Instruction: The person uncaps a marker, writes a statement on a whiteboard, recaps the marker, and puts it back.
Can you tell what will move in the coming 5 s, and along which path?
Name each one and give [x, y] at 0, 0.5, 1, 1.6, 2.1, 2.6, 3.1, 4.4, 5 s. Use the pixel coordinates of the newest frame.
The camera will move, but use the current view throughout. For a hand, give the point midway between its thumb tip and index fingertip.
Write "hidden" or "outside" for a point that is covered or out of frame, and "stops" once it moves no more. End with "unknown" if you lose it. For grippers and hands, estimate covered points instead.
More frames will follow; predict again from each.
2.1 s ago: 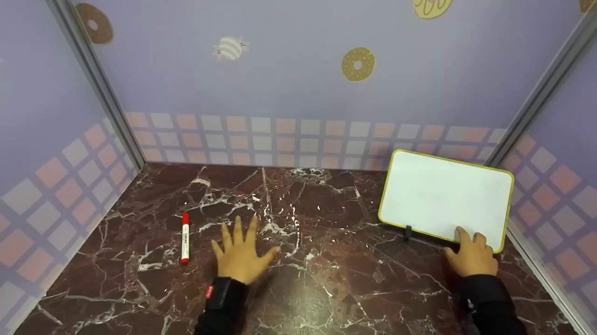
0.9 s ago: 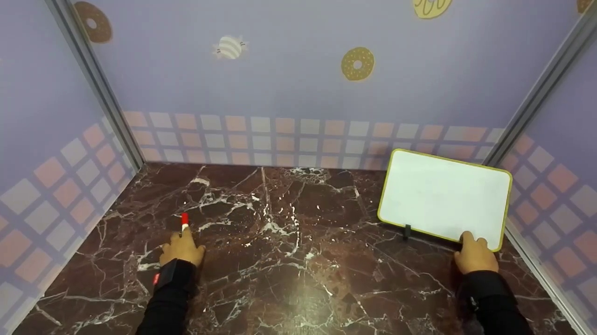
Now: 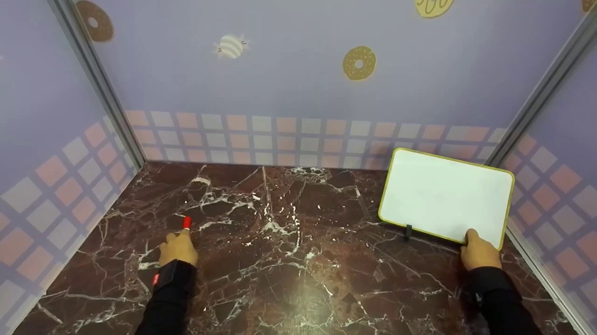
yellow-framed whiteboard with black feet: [447, 198] [446, 199] [445, 199] [430, 198] [424, 198] [416, 196] [403, 197] [368, 204] [361, 207]
white marker with red end: [184, 238] [188, 235] [199, 233] [231, 232] [262, 233] [285, 243] [301, 253] [315, 262] [318, 266]
red marker cap: [187, 222] [194, 221] [210, 214] [249, 215] [282, 220] [306, 233] [325, 246] [339, 257] [343, 262]
left hand: [187, 235] [187, 236] [196, 229] [227, 228] [258, 231] [279, 243] [295, 252] [308, 261] [312, 265]
right hand: [462, 241] [459, 242] [456, 243] [444, 241] [439, 240] [431, 240] [421, 241] [391, 246] [383, 250]

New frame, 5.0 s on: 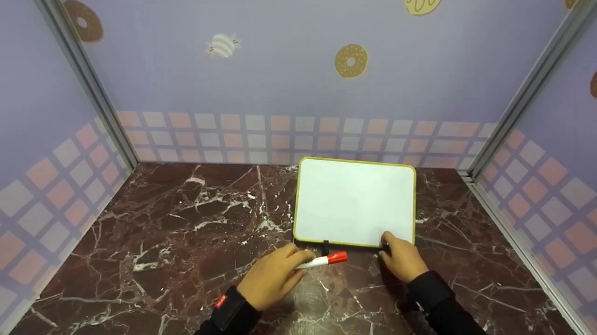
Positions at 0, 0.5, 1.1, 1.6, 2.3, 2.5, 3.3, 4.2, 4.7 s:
yellow-framed whiteboard with black feet: [355, 203] [342, 208] [334, 213] [329, 218] stops
white marker with red end: [313, 262] [327, 272] [331, 276] [332, 276] [332, 274] [331, 273] [327, 264] [323, 250] [327, 252]
red marker cap: [338, 258] [351, 269] [356, 272] [357, 274] [356, 270] [355, 270] [352, 257] [347, 237] [352, 239]
left hand: [308, 262] [319, 270] [325, 273] [325, 274] [326, 271] [326, 271] [321, 261] [319, 248] [324, 249]
right hand: [378, 245] [366, 251] [361, 259] [359, 266] [355, 261] [356, 256] [345, 242] [330, 249] [325, 253]

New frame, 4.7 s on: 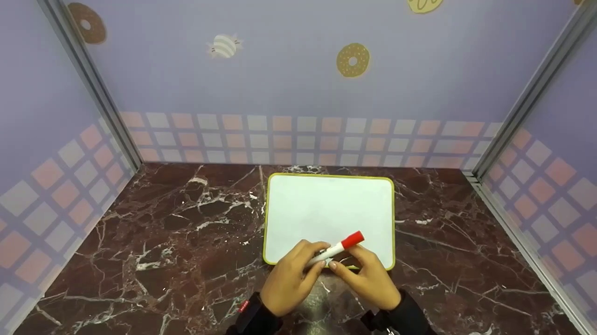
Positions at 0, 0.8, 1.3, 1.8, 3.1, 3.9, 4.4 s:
white marker with red end: [327, 253] [331, 255] [334, 257] [333, 260] [333, 259] [332, 262] [331, 266]
red marker cap: [353, 240] [353, 239] [345, 242] [329, 250] [309, 247] [310, 254] [310, 262]
left hand: [325, 250] [328, 252] [328, 240] [340, 243] [319, 242] [317, 252] [316, 261]

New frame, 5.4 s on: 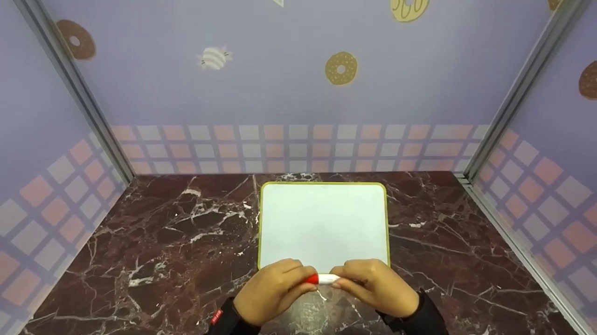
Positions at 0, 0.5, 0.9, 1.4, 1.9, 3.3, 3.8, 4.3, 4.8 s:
white marker with red end: [364, 251] [382, 239] [377, 244] [373, 246] [368, 246] [347, 269] [342, 256] [340, 241] [365, 260]
red marker cap: [234, 262] [206, 258] [196, 273] [195, 274] hidden [191, 277] stops

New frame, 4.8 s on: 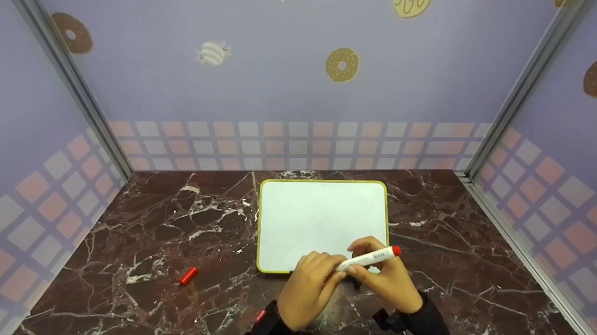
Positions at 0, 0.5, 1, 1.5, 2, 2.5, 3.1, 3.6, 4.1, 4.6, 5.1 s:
white marker with red end: [365, 260] [369, 265] [370, 263] [370, 263] [368, 264] [360, 265] [314, 234] [301, 223] [296, 220] [297, 223] [297, 235]
left hand: [344, 264] [348, 271] [340, 259] [283, 223] [258, 227] [259, 233] stops
right hand: [345, 255] [345, 263] [348, 262] [349, 260] [346, 262] [336, 261] [292, 231] [281, 216] [278, 212] [278, 216] [279, 230]

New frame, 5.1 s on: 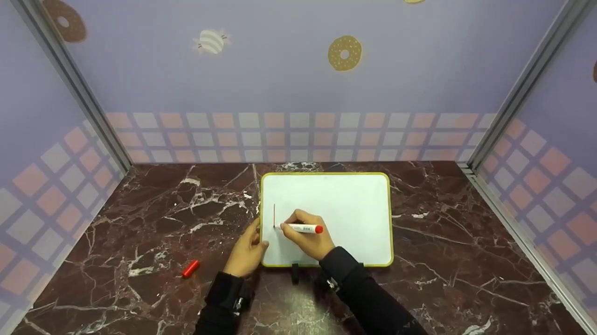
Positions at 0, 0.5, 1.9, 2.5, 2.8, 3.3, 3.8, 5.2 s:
white marker with red end: [299, 228] [300, 219] [311, 211] [311, 220] [311, 226] [314, 222] stops
right hand: [281, 223] [283, 213] [292, 204] [292, 214] [292, 221] [297, 217] stops

